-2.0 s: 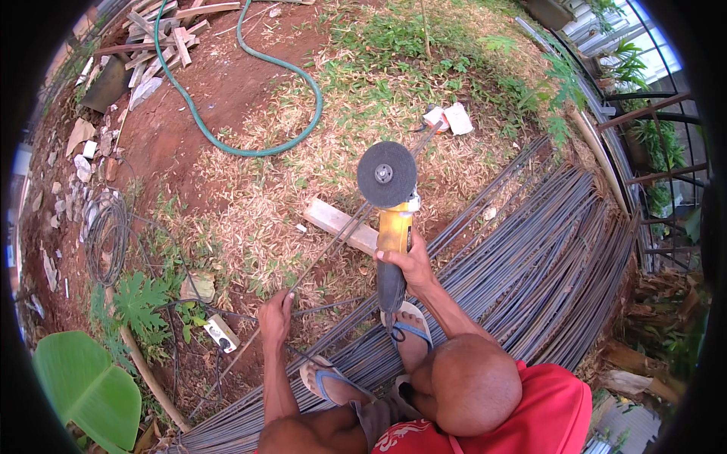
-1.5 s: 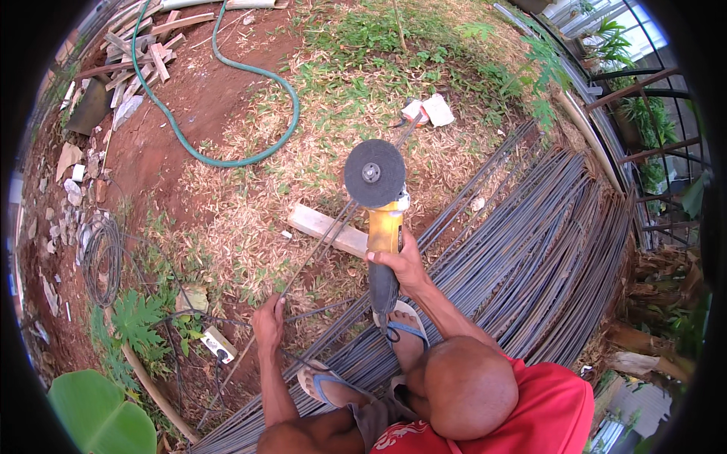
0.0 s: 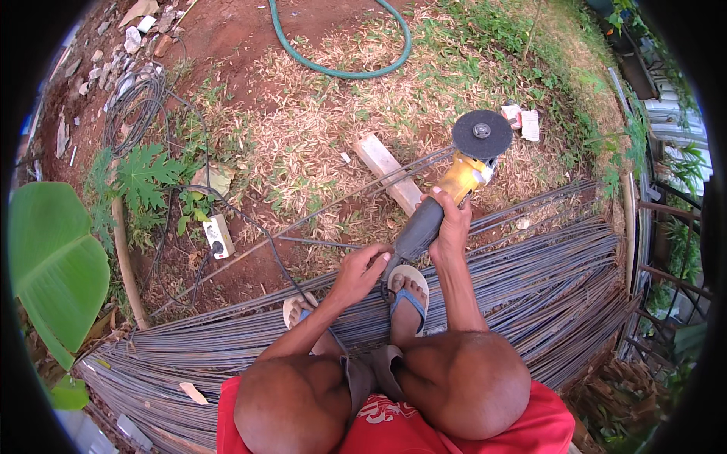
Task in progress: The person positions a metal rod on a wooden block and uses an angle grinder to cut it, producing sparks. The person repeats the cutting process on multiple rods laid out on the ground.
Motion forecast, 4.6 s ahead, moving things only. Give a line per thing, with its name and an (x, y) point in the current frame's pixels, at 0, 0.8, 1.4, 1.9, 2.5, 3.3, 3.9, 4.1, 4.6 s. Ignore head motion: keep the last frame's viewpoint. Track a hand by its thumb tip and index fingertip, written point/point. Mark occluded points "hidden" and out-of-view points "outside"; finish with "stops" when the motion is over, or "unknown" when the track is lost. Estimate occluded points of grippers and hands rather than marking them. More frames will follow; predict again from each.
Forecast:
yellow angle grinder: (454, 185) (466, 190) (456, 182) (428, 211) (420, 218) (419, 217) (420, 217) (419, 217) (425, 214)
left hand: (385, 255)/(388, 249) (402, 257)/(394, 247) (413, 269)/(400, 262) (334, 207)/(328, 202) (337, 209)/(334, 207) stops
right hand: (437, 189)/(445, 186) (452, 193)/(445, 187) (437, 193)/(441, 186) (423, 235)/(433, 201) (414, 243)/(424, 212) (414, 240)/(423, 212) (414, 240)/(422, 211) (414, 241)/(424, 209) (419, 241)/(431, 208)

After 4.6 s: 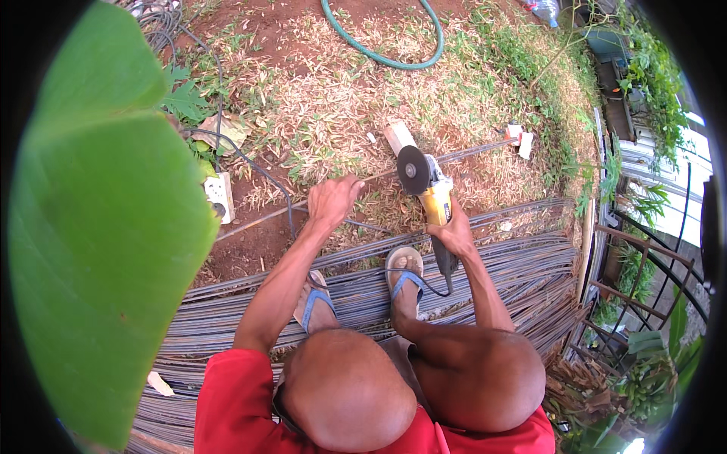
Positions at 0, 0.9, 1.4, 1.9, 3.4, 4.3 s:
yellow angle grinder: (436, 204) (505, 246) (501, 246) (498, 236) (495, 238) (504, 239)
long metal rod: (332, 192) (372, 176) stops
short metal rod: (464, 156) (473, 153) (465, 160) (461, 198) (412, 136) (469, 190)
left hand: (358, 185)/(349, 189) (439, 181)/(445, 166) (438, 175)/(446, 161) (395, 214)/(393, 207) (392, 189)/(383, 179) (448, 195)/(450, 190)
right hand: (429, 228)/(440, 199) (490, 256)/(495, 245) (487, 257)/(490, 246) (485, 246)/(489, 236) (481, 249)/(484, 237) (491, 249)/(493, 239)

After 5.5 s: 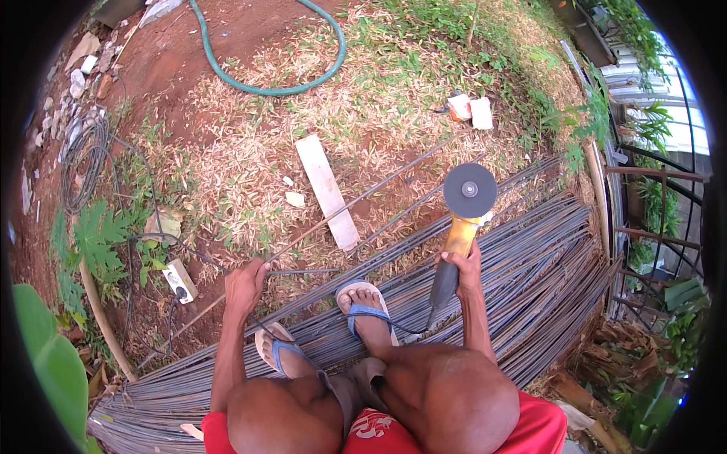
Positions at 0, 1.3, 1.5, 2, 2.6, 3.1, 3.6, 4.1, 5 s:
yellow angle grinder: (461, 236) (408, 229) (407, 227) (409, 229) (411, 227) (411, 228) (409, 227) (412, 229) (411, 218)
long metal rod: (291, 244) (292, 251) (290, 253) (288, 254) (286, 256) stops
left hand: (266, 265)/(260, 270) (309, 243)/(301, 248) (309, 243)/(301, 248) (310, 244)/(302, 249) (311, 244)/(304, 247) (311, 243)/(303, 248) (311, 243)/(304, 248) stops
right hand: (445, 253)/(454, 236) (404, 253)/(411, 221) (404, 253)/(411, 220) (406, 252)/(412, 222) (409, 251)/(412, 218) (407, 250)/(412, 222) (407, 249)/(413, 220) (409, 250)/(414, 221) (409, 242)/(413, 212)

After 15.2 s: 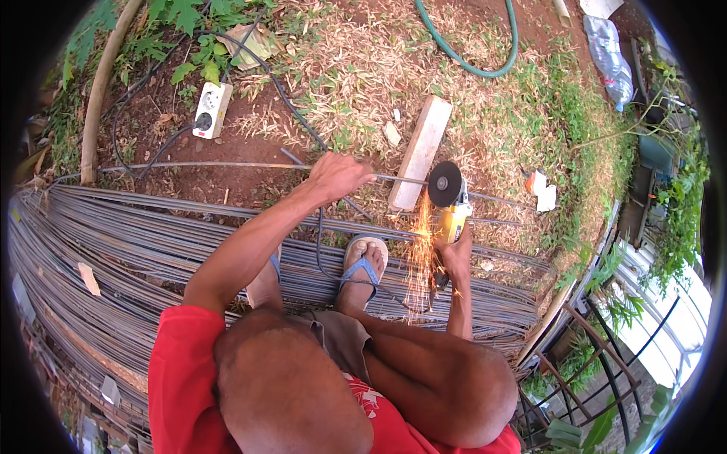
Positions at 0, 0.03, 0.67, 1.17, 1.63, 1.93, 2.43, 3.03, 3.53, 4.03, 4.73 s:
yellow angle grinder: (451, 224) (451, 223) (451, 221) (449, 229) (449, 226) (449, 225) (450, 227) (448, 225) (448, 225) (442, 226) (464, 251)
left hand: (373, 180)/(359, 178) (373, 180)/(359, 179) (371, 177)/(358, 175) (373, 179)/(358, 175) (373, 178)/(359, 176) (372, 177)/(357, 175) (375, 176)/(359, 175) (374, 177)/(359, 174) (373, 177)/(359, 173) (375, 176)/(361, 172) (262, 161)/(260, 146)
right hand: (435, 241)/(449, 223) (436, 241)/(450, 224) (434, 238)/(450, 219) (434, 244)/(450, 223) (434, 243)/(451, 221) (432, 241)/(452, 218) (433, 241)/(451, 220) (433, 240)/(449, 220) (433, 240)/(448, 221) (431, 241)/(446, 223) (446, 256)/(460, 244)

